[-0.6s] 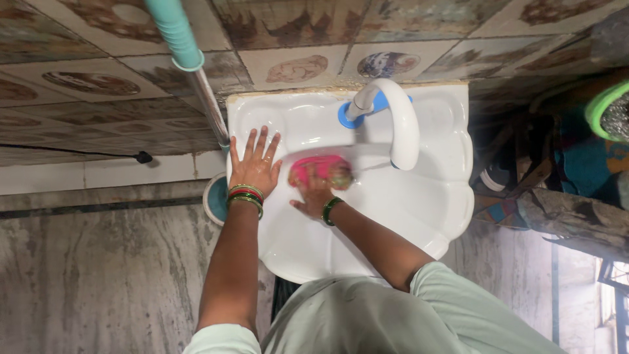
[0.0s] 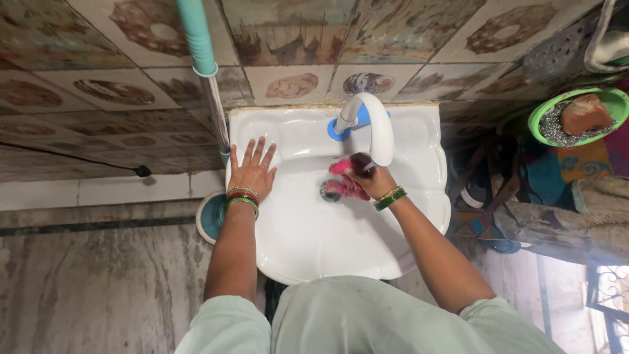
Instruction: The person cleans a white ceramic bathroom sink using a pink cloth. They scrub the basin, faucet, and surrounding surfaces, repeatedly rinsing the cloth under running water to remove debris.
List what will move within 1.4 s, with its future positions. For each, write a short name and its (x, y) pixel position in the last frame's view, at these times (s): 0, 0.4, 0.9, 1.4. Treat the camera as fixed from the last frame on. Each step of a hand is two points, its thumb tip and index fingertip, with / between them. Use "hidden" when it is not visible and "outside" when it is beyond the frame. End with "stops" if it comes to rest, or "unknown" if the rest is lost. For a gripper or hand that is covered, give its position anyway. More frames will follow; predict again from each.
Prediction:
pink cloth: (345, 178) (304, 136) (394, 150) (356, 158)
right hand: (349, 170)/(352, 161) (278, 163)/(273, 131) (370, 163)/(375, 141) (353, 179)/(343, 161)

